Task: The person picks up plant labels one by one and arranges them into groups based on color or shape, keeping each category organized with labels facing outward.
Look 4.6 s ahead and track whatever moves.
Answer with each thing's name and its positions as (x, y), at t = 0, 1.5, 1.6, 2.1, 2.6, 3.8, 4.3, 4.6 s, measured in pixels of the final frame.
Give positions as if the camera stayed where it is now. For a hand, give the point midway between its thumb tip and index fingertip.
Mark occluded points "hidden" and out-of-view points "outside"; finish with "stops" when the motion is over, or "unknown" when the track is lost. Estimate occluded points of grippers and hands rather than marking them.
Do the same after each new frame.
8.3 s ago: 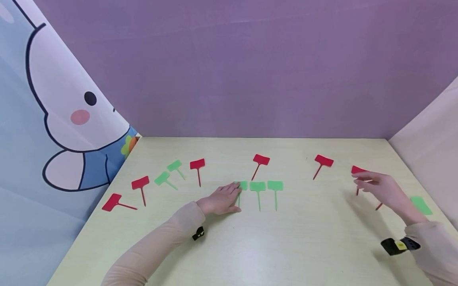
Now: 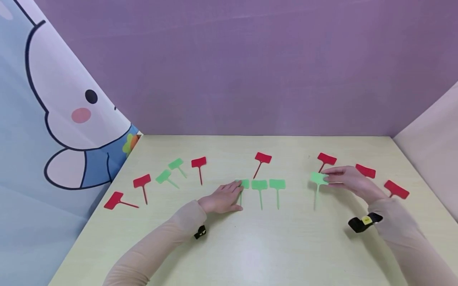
green T-shaped plant label: (318, 181) (297, 184) stops
right hand: (324, 175) (300, 179) (300, 179) (298, 181) (298, 182) (300, 186) (297, 192) (295, 194)

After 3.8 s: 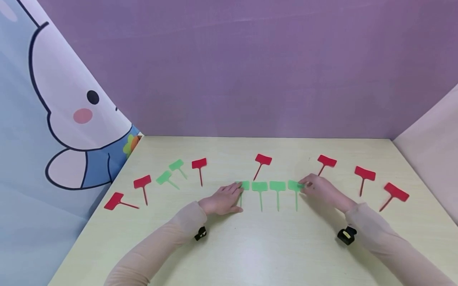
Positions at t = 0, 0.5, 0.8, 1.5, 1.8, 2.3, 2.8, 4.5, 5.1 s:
right hand: (300, 188) (297, 194) (295, 195) stops

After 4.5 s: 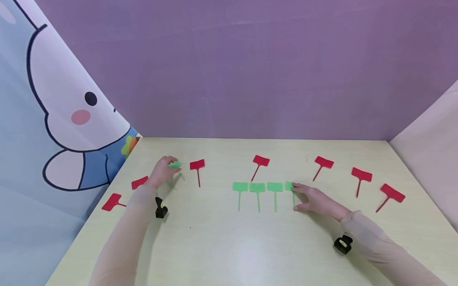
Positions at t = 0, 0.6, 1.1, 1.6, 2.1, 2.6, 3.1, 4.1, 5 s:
green T-shaped plant label: (176, 166) (176, 166) (176, 166) (176, 166) (176, 166) (177, 165) (179, 166) (192, 169) (212, 177)
left hand: (177, 165) (175, 164) (174, 166) (174, 167) (175, 166) (173, 164) (175, 162) (188, 167) (209, 175)

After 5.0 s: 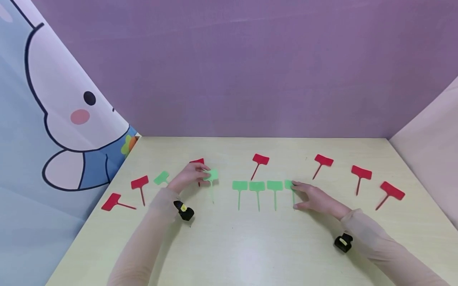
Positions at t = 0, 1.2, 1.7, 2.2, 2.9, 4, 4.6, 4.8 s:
green T-shaped plant label: (212, 176) (222, 185) stops
left hand: (209, 174) (219, 182) (221, 183) (222, 183) (222, 181) (200, 172) (184, 171) (179, 172)

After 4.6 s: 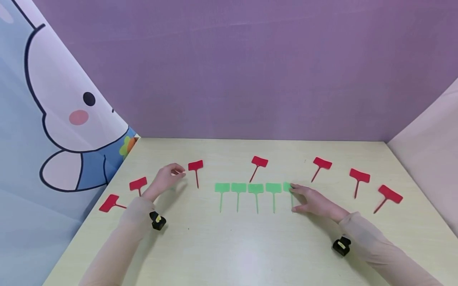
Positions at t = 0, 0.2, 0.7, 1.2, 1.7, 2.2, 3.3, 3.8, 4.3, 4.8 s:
left hand: (183, 172) (178, 173) (167, 173) (161, 175) (160, 176) (162, 178) (161, 177) (160, 176) (160, 175) (163, 171)

